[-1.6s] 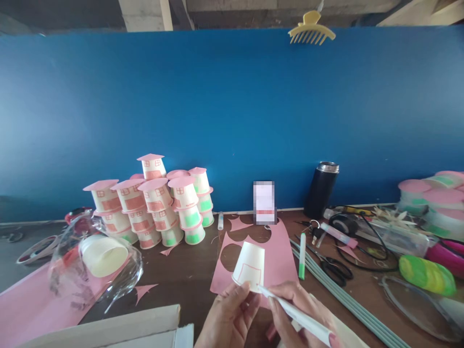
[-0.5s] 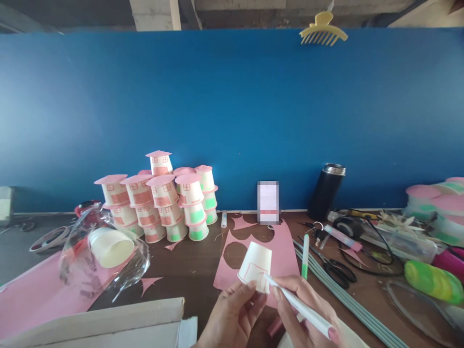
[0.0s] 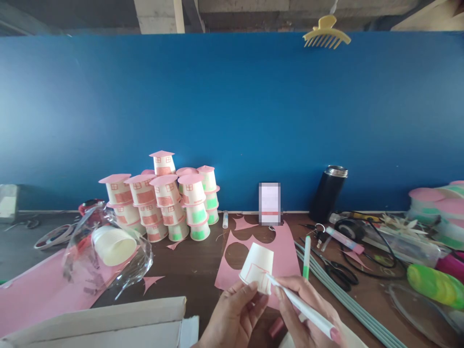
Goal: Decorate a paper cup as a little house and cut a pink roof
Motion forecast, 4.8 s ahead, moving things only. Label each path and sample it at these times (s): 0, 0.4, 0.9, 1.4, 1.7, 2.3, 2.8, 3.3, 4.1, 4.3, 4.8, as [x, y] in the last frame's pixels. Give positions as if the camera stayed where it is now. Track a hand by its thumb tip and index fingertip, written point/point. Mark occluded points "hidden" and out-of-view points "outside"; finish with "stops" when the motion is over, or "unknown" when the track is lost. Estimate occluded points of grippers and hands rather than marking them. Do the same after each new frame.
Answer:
right hand: [281, 295]/[277, 288] [276, 300]/[274, 305] [278, 298]/[276, 299] [282, 293]/[279, 287] [282, 292]/[278, 287] [279, 295]/[277, 296] [283, 291]/[280, 286] [277, 298]/[276, 307] [276, 300]/[272, 299] [278, 298]/[275, 293] [280, 295]/[275, 287]

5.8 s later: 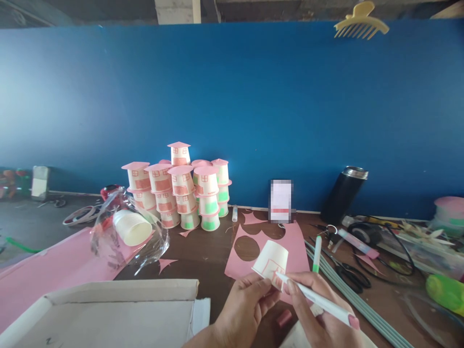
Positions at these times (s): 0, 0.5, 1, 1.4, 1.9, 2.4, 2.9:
left hand: [274, 277]/[282, 280] [278, 279]/[286, 282] [280, 283]/[291, 293] [280, 282]/[289, 294] [283, 283]/[291, 296] [287, 288]/[291, 300] [289, 285]/[293, 300]
right hand: [292, 288]/[286, 282] [291, 288]/[286, 283] [290, 291]/[286, 287] [291, 290]/[286, 290] [295, 286]/[291, 289] [289, 291]/[285, 294] [296, 282]/[293, 282]

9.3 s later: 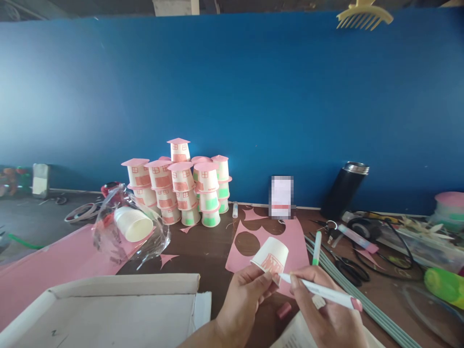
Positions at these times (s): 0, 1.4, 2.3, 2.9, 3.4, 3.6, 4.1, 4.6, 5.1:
left hand: [275, 272]/[282, 276] [278, 274]/[287, 278] [283, 276]/[290, 287] [285, 281]/[290, 292] [286, 284]/[290, 291] [286, 284]/[290, 291] [289, 284]/[296, 290] [289, 282]/[293, 289] [286, 279]/[292, 288]
right hand: [293, 279]/[290, 284] [296, 277]/[293, 278] [296, 277]/[293, 277] [294, 281]/[290, 285] [292, 282]/[289, 289] [293, 281]/[289, 289] [292, 276]/[289, 288] [293, 273]/[294, 292] [299, 273]/[296, 275]

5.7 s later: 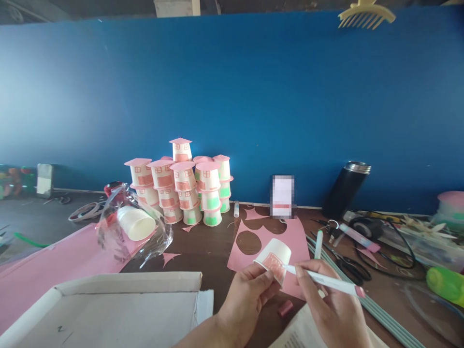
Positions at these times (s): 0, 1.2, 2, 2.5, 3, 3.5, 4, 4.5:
left hand: [275, 270]/[282, 276] [272, 266]/[278, 264] [272, 268]/[278, 265] [274, 269]/[280, 268] [277, 272]/[286, 267] [283, 276]/[290, 277] [280, 272]/[288, 272] [286, 276]/[293, 280]
right hand: [298, 269]/[295, 275] [294, 273]/[293, 285] [300, 265]/[298, 273] [299, 267]/[297, 274] [300, 270]/[296, 275] [299, 268]/[296, 275] [295, 277]/[290, 280] [293, 276]/[289, 281]

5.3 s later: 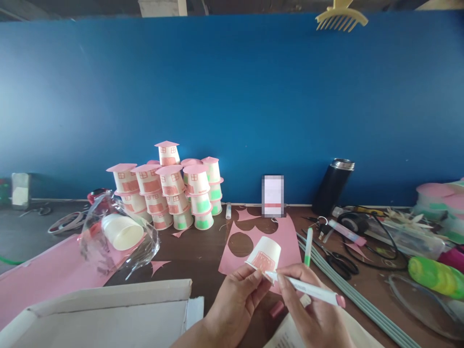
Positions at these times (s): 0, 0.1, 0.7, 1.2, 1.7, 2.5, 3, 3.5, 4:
white marker with pink end: [305, 288] [302, 286] [316, 285] [320, 271] [326, 284] [309, 287] stops
left hand: [263, 269]/[269, 270] [264, 270]/[270, 272] [259, 268]/[262, 264] [259, 267]/[262, 259] [259, 269]/[260, 263] [271, 277]/[275, 281] [273, 281]/[278, 287] [270, 278]/[271, 288] [270, 276]/[274, 279]
right hand: [281, 279]/[277, 281] [280, 279]/[275, 282] [293, 272]/[287, 263] [306, 255]/[301, 244] [308, 268]/[300, 246] [289, 277]/[284, 271] [288, 277]/[282, 271] [289, 277]/[284, 275] [288, 277]/[285, 276]

